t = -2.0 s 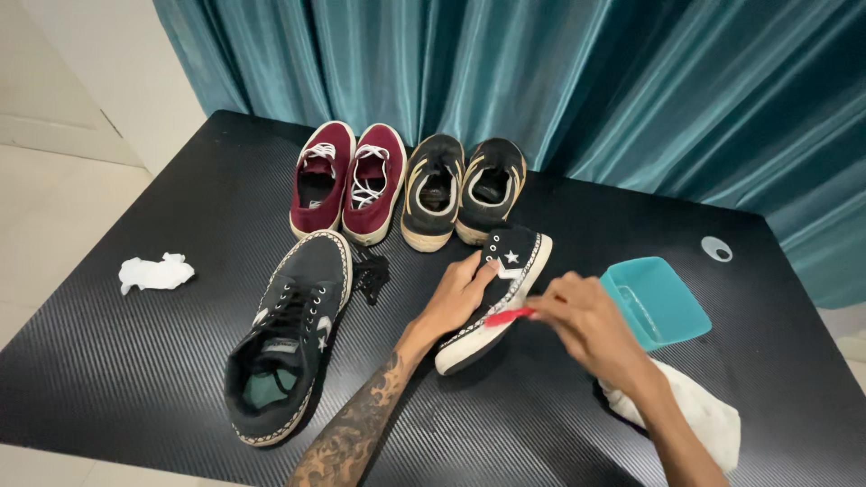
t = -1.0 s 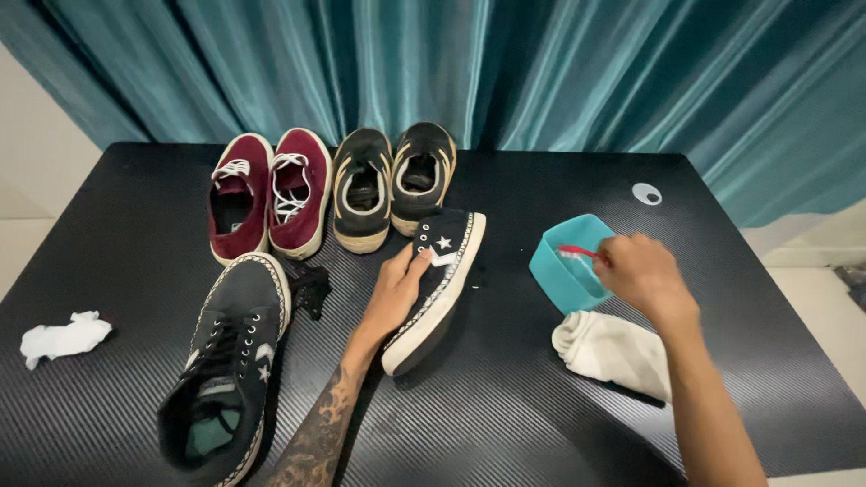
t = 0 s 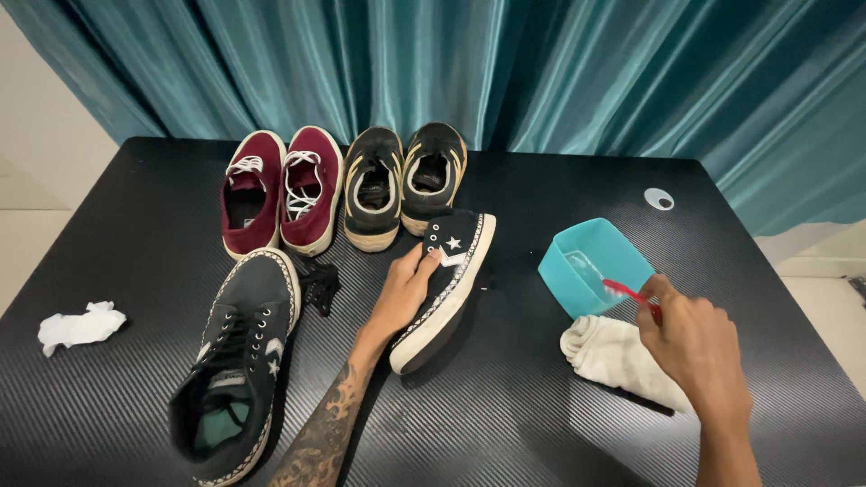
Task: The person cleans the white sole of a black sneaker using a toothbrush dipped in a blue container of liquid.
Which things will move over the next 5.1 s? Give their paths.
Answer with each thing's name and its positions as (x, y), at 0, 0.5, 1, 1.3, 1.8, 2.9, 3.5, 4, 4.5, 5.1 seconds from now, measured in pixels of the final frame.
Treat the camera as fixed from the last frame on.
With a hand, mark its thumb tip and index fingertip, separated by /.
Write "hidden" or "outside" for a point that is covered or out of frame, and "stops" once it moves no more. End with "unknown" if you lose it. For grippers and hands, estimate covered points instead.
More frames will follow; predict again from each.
red toothbrush: (639, 299) (511, 288) (496, 271) (497, 259) (497, 253) (505, 248) (508, 249) (497, 270) (491, 288) (471, 307)
left hand: (437, 250)/(431, 274) (434, 254)/(444, 255) (427, 253)/(437, 249) (426, 253)/(437, 255) (427, 257)/(439, 255) (431, 254)/(440, 258) (433, 255)/(443, 258) (431, 255)/(441, 257) (437, 255)/(446, 255) (437, 254)/(436, 273)
right hand: (648, 308)/(649, 299) (515, 296)/(504, 289) (503, 280)/(487, 276) (502, 270)/(489, 265) (502, 264)/(491, 258) (507, 258)/(504, 255) (508, 261)/(502, 254) (498, 284)/(491, 276) (496, 303)/(485, 297) (476, 318)/(482, 323)

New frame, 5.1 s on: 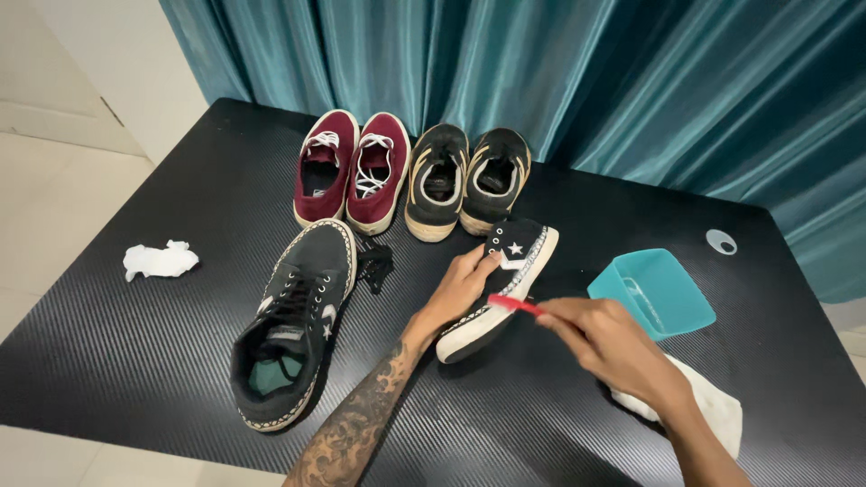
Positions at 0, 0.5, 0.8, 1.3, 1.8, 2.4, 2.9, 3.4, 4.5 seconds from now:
red toothbrush: (532, 310) (525, 312) (519, 321) (515, 330) (524, 343) (546, 305) (666, 290) (671, 290) (571, 271)
left hand: (498, 254)/(494, 272) (504, 254)/(516, 261) (503, 254)/(513, 264) (504, 254)/(511, 269) (501, 253)/(501, 268) (499, 252)/(500, 270) (498, 257)/(506, 247) (500, 253)/(500, 270) (494, 256)/(493, 269)
right hand: (537, 320)/(539, 327) (543, 325)/(542, 325) (545, 336)/(530, 332) (529, 343)/(533, 352) (532, 357)/(526, 350) (551, 319)/(541, 313) (682, 305)/(684, 303) (678, 297)/(699, 314) (578, 283)/(568, 283)

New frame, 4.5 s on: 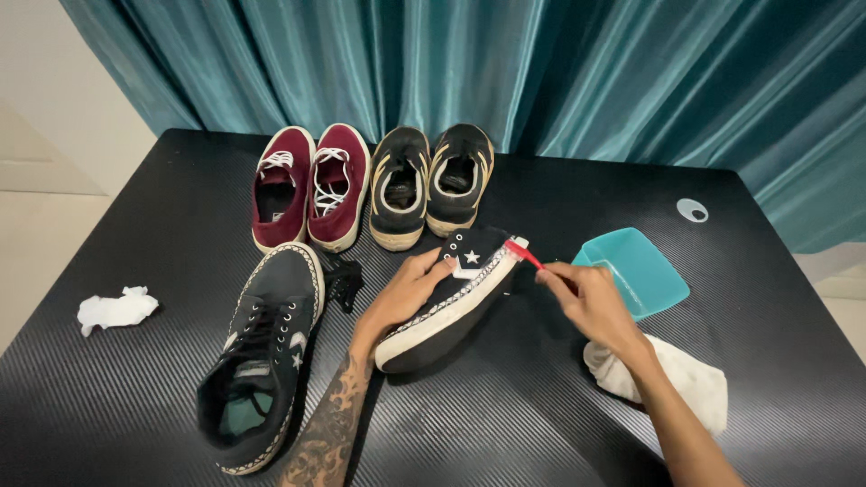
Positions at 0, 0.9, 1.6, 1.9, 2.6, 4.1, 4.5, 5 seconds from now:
black sneaker with white star, no laces: (455, 302) (455, 302) (455, 303) (452, 303) (452, 302) (473, 296) stops
red toothbrush: (536, 264) (540, 258) (533, 263) (529, 274) (528, 271) (520, 291) (511, 315) (509, 322)
left hand: (455, 260)/(457, 273) (460, 263)/(462, 275) (458, 263)/(458, 279) (457, 260)/(462, 270) (451, 263)/(455, 276) (458, 262)/(467, 257) (460, 265)/(469, 253) (461, 263)/(468, 275)
right hand: (544, 275)/(535, 276) (548, 267)/(542, 276) (539, 279)/(533, 277) (533, 289)/(527, 281) (531, 286)/(525, 281) (526, 304)/(514, 306) (520, 330)/(504, 327) (511, 339)/(507, 344)

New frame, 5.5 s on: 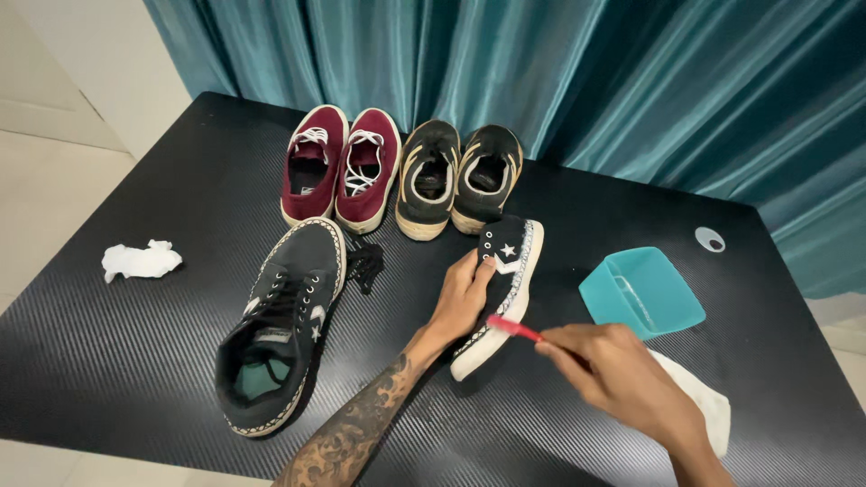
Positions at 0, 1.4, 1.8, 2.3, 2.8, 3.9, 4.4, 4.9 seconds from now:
red toothbrush: (533, 335) (516, 331) (523, 333) (541, 313) (540, 306) (649, 294) (660, 291) (523, 374)
right hand: (539, 350)/(544, 362) (543, 345)/(542, 346) (539, 345)/(553, 361) (562, 331)/(558, 332) (552, 321)/(567, 331) (668, 310)/(667, 303) (674, 301)/(676, 305) (536, 390)/(530, 377)

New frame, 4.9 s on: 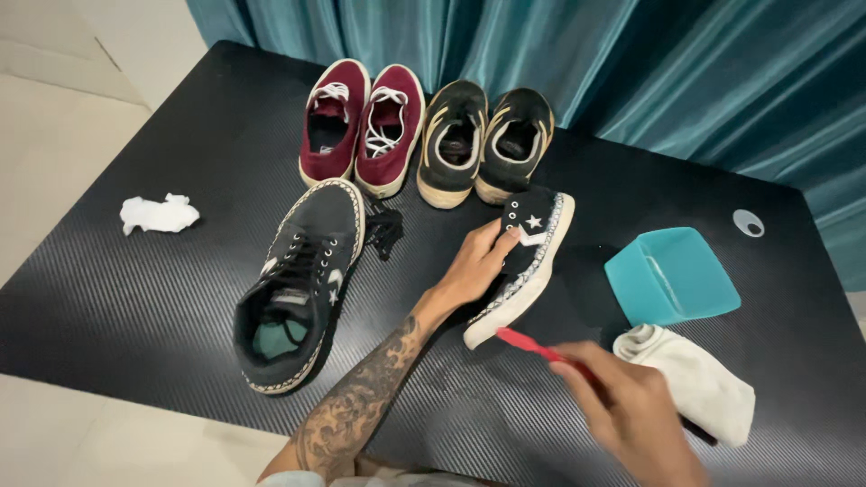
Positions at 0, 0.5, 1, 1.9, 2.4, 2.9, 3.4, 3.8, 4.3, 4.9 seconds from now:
red toothbrush: (545, 353) (519, 341) (527, 337) (564, 309) (557, 309) (525, 332) (503, 349) (524, 324) (546, 320) (555, 314)
right hand: (558, 370)/(552, 357) (535, 359)/(532, 347) (542, 350)/(533, 335) (573, 327)/(566, 311) (566, 326)/(559, 325) (540, 348)/(534, 340) (545, 374)/(522, 351) (542, 343)/(541, 330) (559, 336)/(551, 326) (561, 325)/(555, 335)

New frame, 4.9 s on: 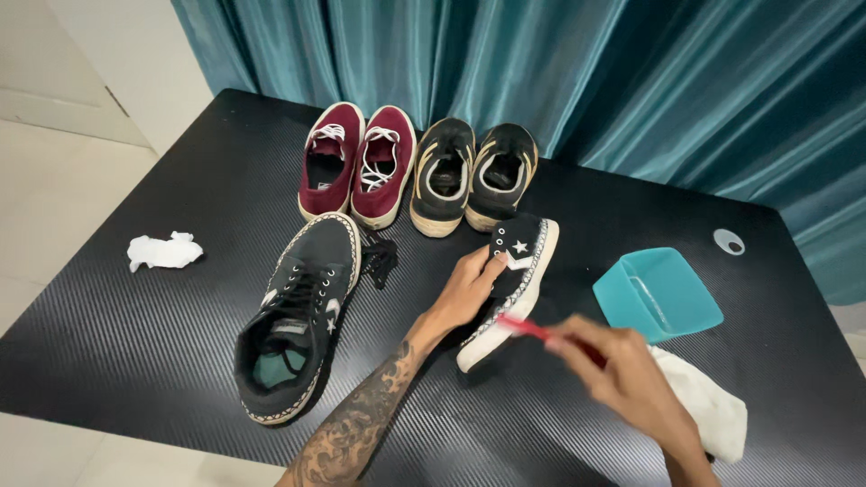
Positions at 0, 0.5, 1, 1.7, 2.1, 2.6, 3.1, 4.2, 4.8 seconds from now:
black sneaker with white star, no laces: (511, 291) (512, 292) (510, 292) (493, 294) (493, 297) (497, 298) stops
red toothbrush: (543, 334) (552, 312) (558, 296) (560, 291) (564, 293) (576, 281) (581, 272) (590, 263) (682, 264)
left hand: (504, 255)/(509, 268) (504, 256)/(501, 275) (501, 256)/(510, 263) (495, 259)/(503, 260) (496, 261)/(500, 270) (504, 265)/(513, 265) (503, 268)/(510, 268) (502, 270)/(512, 270) (507, 262)/(491, 278)
right hand: (548, 344)/(544, 355) (559, 324)/(557, 331) (563, 308)/(558, 308) (562, 304)/(557, 306) (564, 303)/(561, 301) (577, 294)/(573, 295) (585, 288)/(580, 291) (593, 276)/(592, 279) (687, 274)/(684, 278)

